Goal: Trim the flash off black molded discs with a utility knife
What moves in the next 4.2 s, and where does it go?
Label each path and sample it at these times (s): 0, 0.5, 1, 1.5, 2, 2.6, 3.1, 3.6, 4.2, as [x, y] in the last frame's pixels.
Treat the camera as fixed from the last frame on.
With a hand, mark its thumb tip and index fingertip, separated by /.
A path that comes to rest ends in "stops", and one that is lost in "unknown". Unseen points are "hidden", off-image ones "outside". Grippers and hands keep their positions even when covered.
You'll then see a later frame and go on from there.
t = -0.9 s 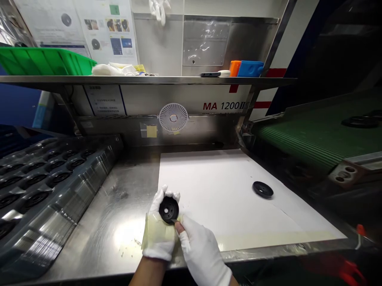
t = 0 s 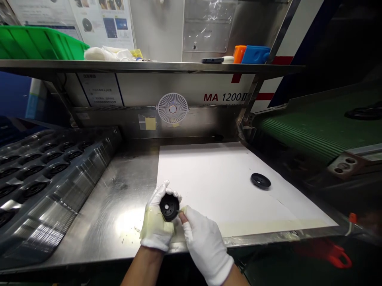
left hand: [169, 185]/[167, 186] [168, 189]/[171, 181] [166, 187]/[165, 185] [167, 187]/[166, 183] [166, 191]/[170, 182] stops

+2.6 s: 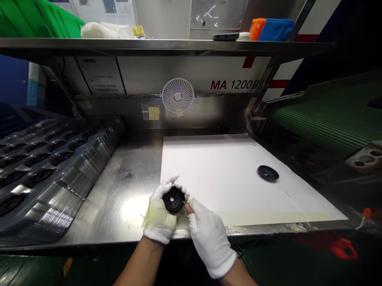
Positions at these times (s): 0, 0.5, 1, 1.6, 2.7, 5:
black molded disc: [174, 199] [174, 201] [173, 202] [173, 201] [164, 199] [183, 236]
utility knife: [187, 203] [187, 204] [186, 205] [186, 205] [228, 219] hidden
left hand: [172, 182]/[175, 175] [171, 183]/[174, 175] [170, 183]/[175, 174] [171, 183]/[173, 176] [159, 180]/[161, 175] [177, 201]/[198, 214]
right hand: [189, 207]/[186, 213] [189, 207]/[186, 212] [190, 207]/[186, 212] [189, 209]/[184, 211] [204, 219]/[203, 200] unknown

